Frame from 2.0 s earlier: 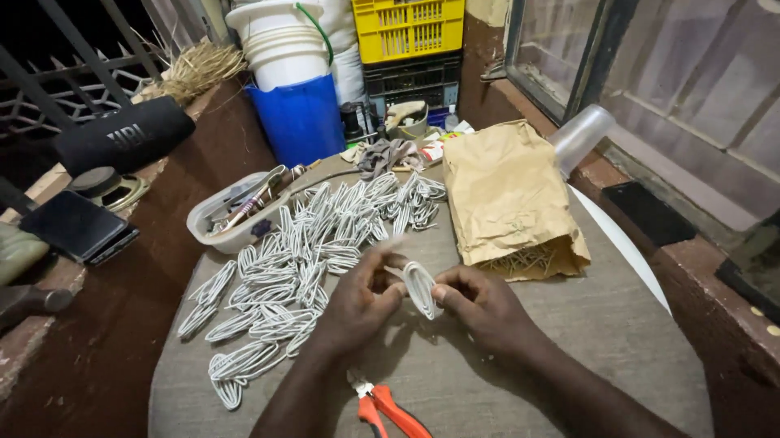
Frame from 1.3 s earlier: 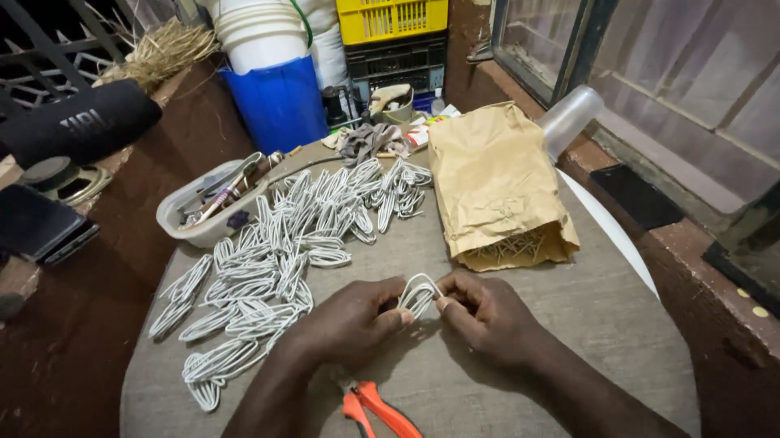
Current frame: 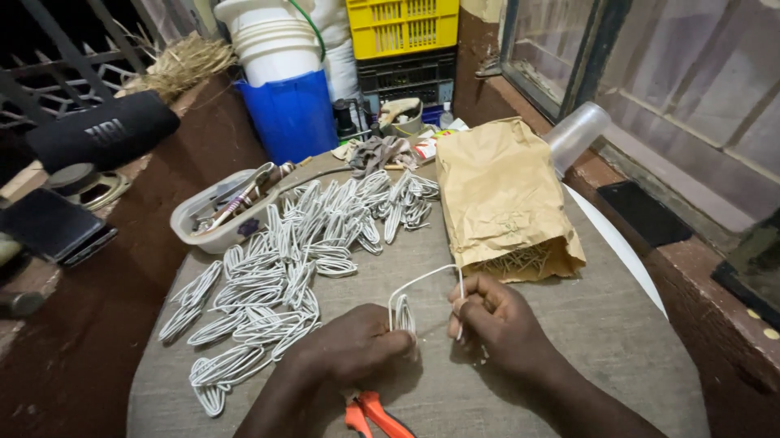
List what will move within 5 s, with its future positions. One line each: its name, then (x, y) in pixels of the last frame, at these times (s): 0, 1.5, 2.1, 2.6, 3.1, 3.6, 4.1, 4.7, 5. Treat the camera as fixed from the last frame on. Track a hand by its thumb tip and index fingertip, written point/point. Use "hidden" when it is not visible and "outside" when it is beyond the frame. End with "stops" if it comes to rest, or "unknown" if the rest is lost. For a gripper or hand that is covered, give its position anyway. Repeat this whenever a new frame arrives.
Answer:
orange-handled cutting pliers: (363, 408) (363, 408) (447, 347) (459, 326) (460, 327) (464, 335) (472, 335) (467, 337) (459, 339)
coiled white wire bundle: (405, 314) (379, 266) (356, 353) (421, 276) (434, 296) (437, 308) (446, 312) (421, 280) (426, 293)
left hand: (409, 339)/(394, 361) (379, 277)/(400, 274) (374, 261)/(393, 276) (407, 280)/(416, 306) (425, 304)/(436, 321) (435, 322)/(416, 338) (446, 324)/(414, 343) (416, 302)/(436, 303) (421, 311)/(423, 328)
right hand: (454, 302)/(450, 309) outside/(390, 369) (454, 382)/(467, 361) (463, 376)/(449, 350) (458, 370)/(450, 354) (445, 363)/(446, 365) (453, 348)/(452, 346) (454, 372)/(446, 362) (451, 371)/(438, 353)

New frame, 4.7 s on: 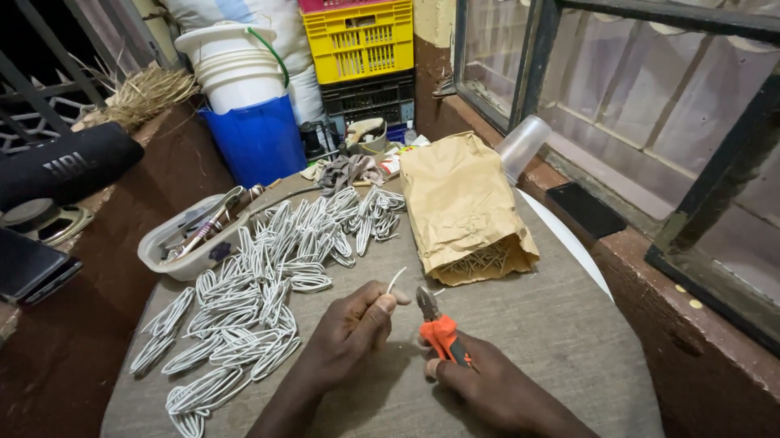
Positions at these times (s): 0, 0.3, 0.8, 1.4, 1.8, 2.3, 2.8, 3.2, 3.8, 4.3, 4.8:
coiled white wire bundle: (392, 283) (399, 296) (395, 306) (407, 311) (413, 308) (398, 293) (405, 297) (407, 299) (408, 315) (413, 325) (374, 322)
left hand: (389, 304)/(408, 303) (395, 312)/(398, 329) (393, 316)/(383, 340) (400, 323)/(385, 344) (405, 325)/(388, 341) (389, 308)/(382, 318) (394, 312)/(386, 319) (395, 311)/(391, 322) (404, 323)/(391, 338) (410, 332)/(408, 340) (374, 304)/(404, 311)
right hand: (430, 366)/(422, 360) (427, 366)/(414, 352) (420, 362)/(403, 339) (423, 351)/(434, 361) (427, 337)/(436, 339) (429, 352)/(429, 345) (428, 352)/(425, 329) (437, 358)/(417, 313) (420, 349)/(420, 320) (409, 352)/(416, 360) (409, 351)/(404, 347)

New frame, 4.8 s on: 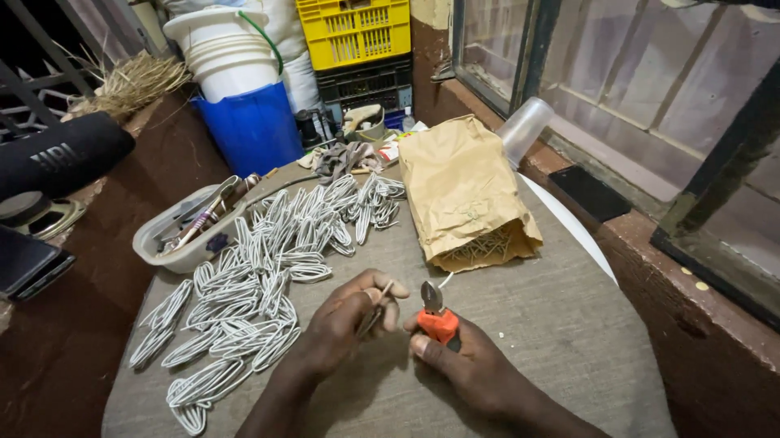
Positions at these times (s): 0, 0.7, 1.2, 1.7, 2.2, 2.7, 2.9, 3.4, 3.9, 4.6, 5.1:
orange-handled cutting pliers: (438, 325) (453, 308) (475, 300) (472, 299) (464, 300) (460, 303) (451, 307) (423, 353) (418, 355) (412, 370) (422, 316)
coiled white wire bundle: (375, 310) (411, 341) (379, 318) (410, 366) (376, 378) (421, 342) (363, 301) (367, 309) (359, 270) (374, 362) (396, 336)
left hand: (375, 292)/(407, 299) (412, 323)/(400, 344) (371, 279)/(394, 303) (430, 395)/(433, 376) (382, 283)/(385, 300) (425, 318)/(409, 303) (423, 330)/(412, 329) (365, 282)/(368, 264) (359, 279)/(354, 275) (369, 296)/(380, 317) (362, 293)/(360, 303)
right hand: (412, 339)/(406, 335) (421, 322)/(426, 332) (439, 313)/(437, 313) (445, 316)/(437, 310) (441, 323)/(438, 317) (433, 318)/(430, 317) (430, 318)/(415, 321) (419, 389)/(400, 392) (449, 405)/(388, 370) (416, 391)/(390, 404) (407, 334)/(395, 319)

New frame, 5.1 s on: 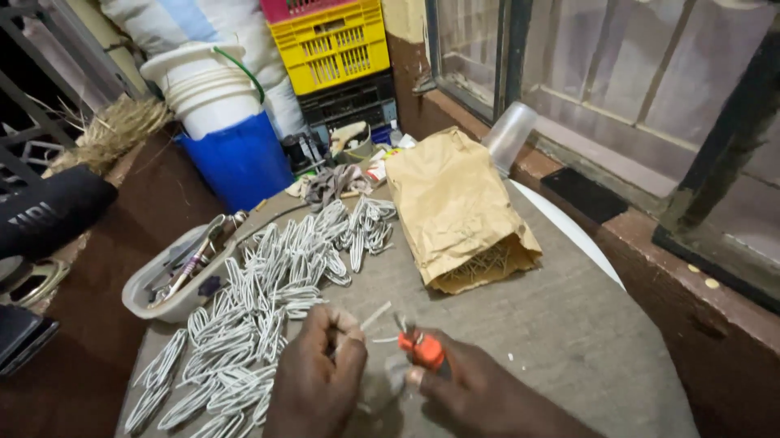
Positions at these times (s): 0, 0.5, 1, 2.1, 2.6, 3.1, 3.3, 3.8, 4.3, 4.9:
orange-handled cutting pliers: (423, 349) (422, 360) (421, 359) (438, 363) (430, 360) (433, 353) (431, 352) (429, 365) (432, 349) (440, 347)
coiled white wire bundle: (396, 375) (405, 424) (418, 422) (371, 418) (379, 421) (379, 429) (380, 423) (387, 418) (428, 427) outside
left hand: (357, 332)/(356, 343) (382, 351)/(382, 356) (395, 348)/(392, 354) (362, 335)/(391, 342) (369, 344)/(363, 351) (360, 324)/(364, 338) (352, 322)/(359, 333) (348, 318)/(350, 335) (382, 325)/(385, 341) (395, 326)/(398, 339)
right hand: (408, 371)/(395, 354) (412, 381)/(416, 332) (408, 383)/(408, 332) (416, 376)/(438, 384) (421, 389)/(406, 386) (427, 370)/(447, 380) (424, 375)/(449, 392) (434, 395)/(428, 386) (429, 376)/(415, 323) (431, 368)/(442, 310)

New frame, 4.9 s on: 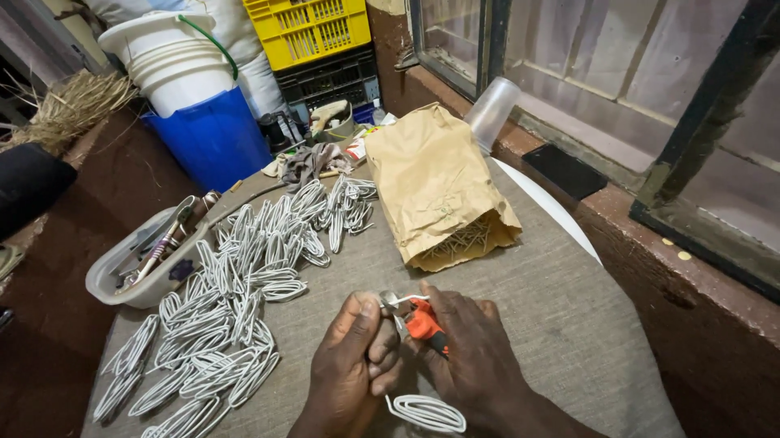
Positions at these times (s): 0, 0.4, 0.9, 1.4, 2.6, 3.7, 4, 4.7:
orange-handled cutting pliers: (422, 324) (425, 323) (423, 332) (416, 332) (409, 325) (417, 331) (415, 333) (409, 342)
coiled white wire bundle: (427, 412) (449, 416) (378, 409) (379, 388) (379, 381) (339, 407) (349, 393) (347, 392)
left hand: (376, 304)/(379, 317) (378, 303)/(390, 322) (369, 320)/(367, 332) (362, 306)/(368, 297) (383, 311)/(388, 303) (358, 321)/(385, 326) (359, 323)/(366, 324) (363, 325)/(357, 325)
right hand: (413, 344)/(423, 287) (428, 349)/(416, 298) (406, 349)/(410, 352) (418, 359)/(405, 333) (386, 345)/(389, 324) (401, 350)/(396, 357) (411, 357)/(408, 321) (398, 363)/(396, 327)

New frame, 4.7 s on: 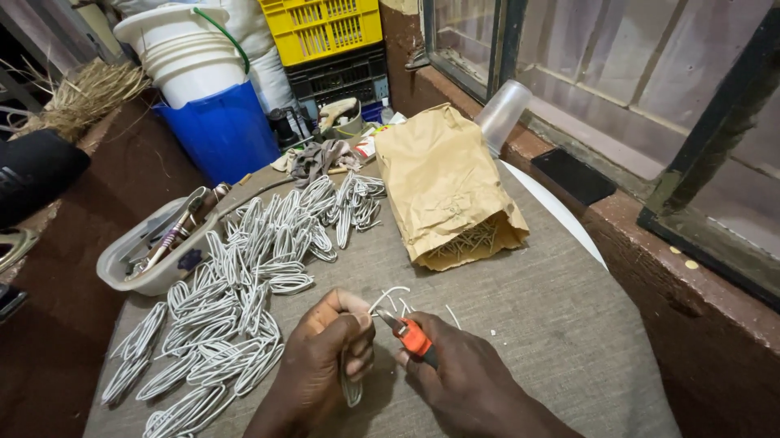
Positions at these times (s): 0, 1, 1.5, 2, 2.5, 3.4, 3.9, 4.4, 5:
orange-handled cutting pliers: (413, 338) (412, 336) (424, 327) (428, 325) (429, 309) (431, 325) (450, 307) (453, 302) (465, 297)
coiled white wire bundle: (351, 384) (357, 385) (384, 373) (380, 348) (376, 325) (337, 331) (408, 382) (366, 390) (349, 366)
left hand: (369, 319)/(363, 319) (384, 324)/(377, 328) (398, 332)/(405, 330) (378, 315)/(370, 341) (373, 332)/(388, 332) (333, 294)/(329, 288) (419, 394)/(405, 393) (357, 310)/(369, 321) (406, 384)/(375, 295)
right hand: (402, 359)/(401, 324) (394, 357)/(386, 327) (396, 341)/(397, 339) (423, 347)/(432, 335) (401, 322)/(394, 328) (407, 345)/(410, 342) (422, 324)/(413, 315) (424, 324)/(429, 322) (436, 319)/(440, 311)

